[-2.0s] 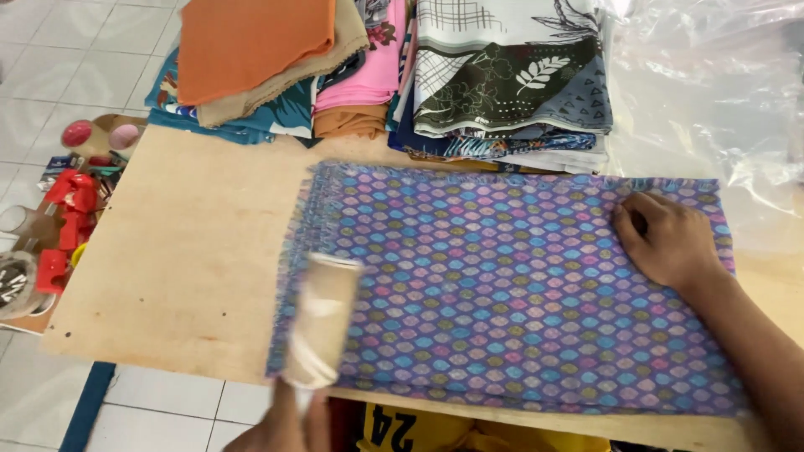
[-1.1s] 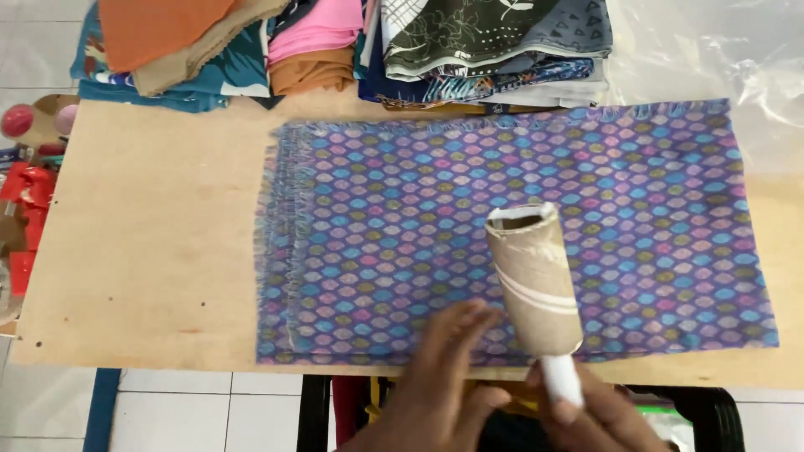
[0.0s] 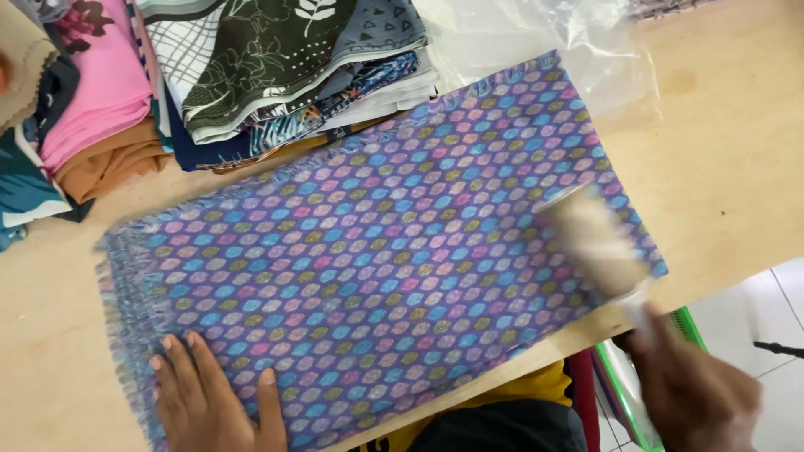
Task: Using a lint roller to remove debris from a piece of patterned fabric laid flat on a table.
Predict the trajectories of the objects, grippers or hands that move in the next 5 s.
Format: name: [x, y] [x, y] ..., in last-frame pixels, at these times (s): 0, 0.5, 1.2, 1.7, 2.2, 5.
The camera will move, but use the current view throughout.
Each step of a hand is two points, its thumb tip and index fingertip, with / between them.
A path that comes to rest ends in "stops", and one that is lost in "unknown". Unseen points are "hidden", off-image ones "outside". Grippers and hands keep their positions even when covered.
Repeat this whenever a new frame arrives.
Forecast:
lint roller with white handle: [605, 257] [504, 301] [562, 122] [582, 75] [567, 133] [609, 19]
left hand: [270, 363]/[189, 338] [266, 365]/[183, 341] [263, 378]/[177, 340] [299, 228]/[275, 164] [292, 222]/[267, 158] [280, 234]/[258, 171]
right hand: [649, 329]/[662, 306] [591, 340]/[584, 315] [612, 183]/[626, 170] [655, 103]/[664, 149] [659, 134]/[665, 144] [691, 75]/[661, 111]

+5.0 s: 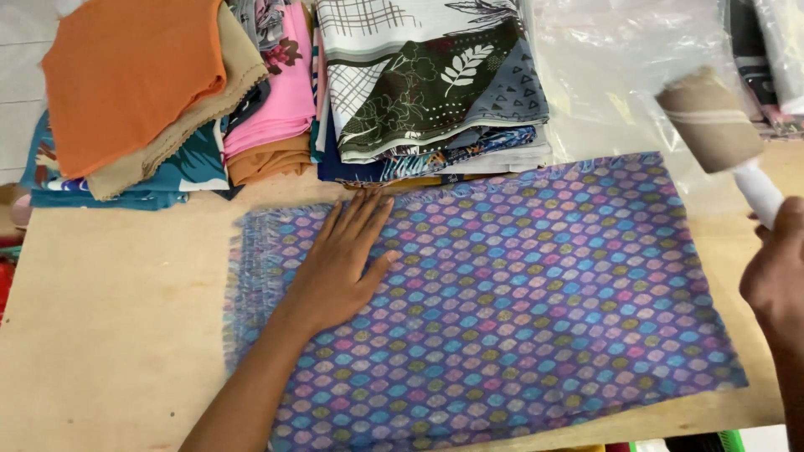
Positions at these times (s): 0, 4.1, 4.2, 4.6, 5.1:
lint roller with white handle: [720, 138] hidden hidden [445, 323] [413, 302]
left hand: [399, 253]/[392, 197] [498, 423]/[492, 348] [490, 433]/[479, 343] [481, 433]/[497, 399] [407, 356]/[377, 345]

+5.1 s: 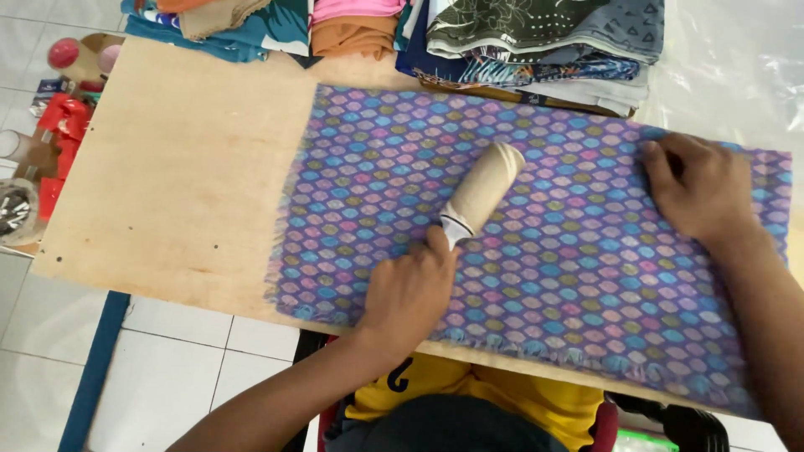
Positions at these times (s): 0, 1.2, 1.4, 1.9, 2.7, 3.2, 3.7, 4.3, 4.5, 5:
lint roller with white handle: [477, 201] [391, 168] [228, 108] [226, 111] [425, 144] [448, 168] [410, 167] [432, 170] [280, 134] [666, 179]
left hand: [457, 250]/[429, 235] [377, 221]/[350, 219] [269, 174]/[228, 170] [264, 164]/[237, 176] [407, 202]/[383, 201] [422, 225]/[394, 225] [393, 222]/[365, 222] [415, 225]/[387, 231] [304, 188]/[268, 213] [640, 283]/[639, 286]
right hand: [653, 147]/[661, 162] [662, 145]/[663, 156] [660, 145]/[662, 155] [659, 148]/[659, 157] [671, 138]/[674, 166] [680, 135]/[675, 152] [682, 134]/[678, 161] [680, 135]/[672, 154] [681, 138]/[676, 157] [689, 228]/[603, 228]

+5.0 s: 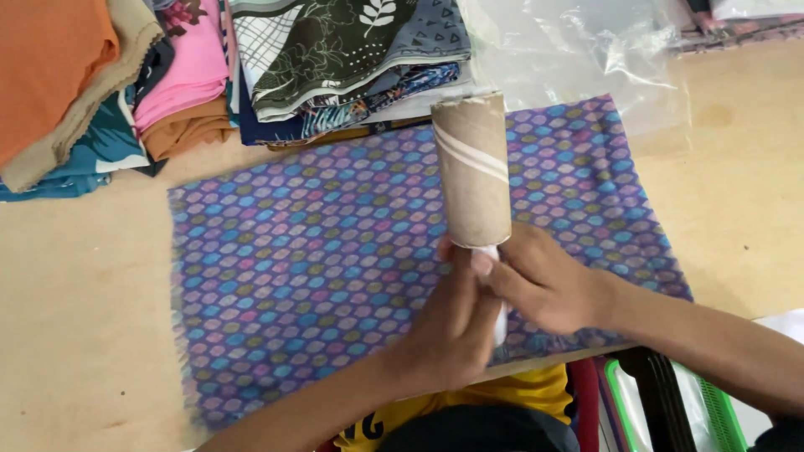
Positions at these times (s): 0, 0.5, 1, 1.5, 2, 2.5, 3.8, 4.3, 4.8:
lint roller with white handle: [476, 195] [612, 53] [597, 107] [599, 142] [591, 134] [579, 163] hidden hidden [440, 193]
left hand: [496, 294]/[501, 292] [564, 292]/[575, 276] [548, 281]/[564, 268] [547, 286]/[563, 270] [439, 193]/[415, 162] [379, 184]/[375, 145] [363, 190]/[367, 158] [243, 169]/[216, 168] [283, 206]/[284, 204]
right hand: [491, 247]/[446, 256] [629, 104]/[641, 110] [657, 92]/[671, 127] [674, 101]/[677, 134] [660, 104]/[677, 146] [633, 118]/[656, 152] unknown

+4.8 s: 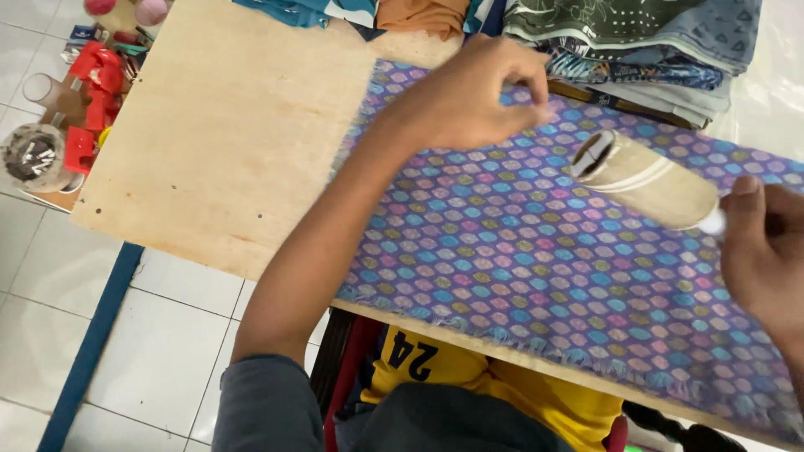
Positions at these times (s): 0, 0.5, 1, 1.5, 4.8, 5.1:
lint roller with white handle: [653, 186] [523, 225] [451, 271] [358, 217] [454, 154] [360, 115]
left hand: [556, 112]/[543, 113] [545, 359]/[539, 292] [412, 333]/[396, 326] [351, 285]/[325, 274] [437, 217]/[409, 205] [352, 168]/[323, 172]
right hand: [750, 177]/[724, 226] [555, 322]/[549, 297] [706, 170]/[715, 217] [688, 179]/[696, 210] [787, 352]/[787, 249] [710, 159]/[712, 169]

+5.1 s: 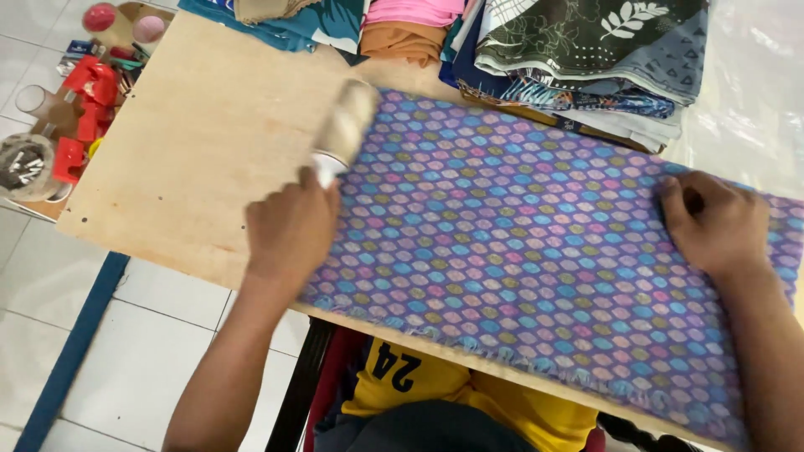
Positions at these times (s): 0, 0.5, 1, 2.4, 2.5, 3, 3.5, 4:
lint roller with white handle: [343, 136] [308, 117] [295, 125] [342, 109] [397, 126] [381, 107] [381, 146] [411, 177]
left hand: [334, 185]/[307, 189] [318, 166]/[296, 182] [305, 179]/[282, 190] [347, 166]/[318, 179] [400, 190]/[367, 197] [383, 180]/[345, 187] [382, 207]/[346, 204] [403, 232]/[369, 238]
right hand: [670, 182]/[673, 191] [672, 180]/[677, 195] [669, 182]/[675, 195] [680, 185]/[675, 196] [680, 187]/[677, 198] [689, 185]/[688, 207] stops

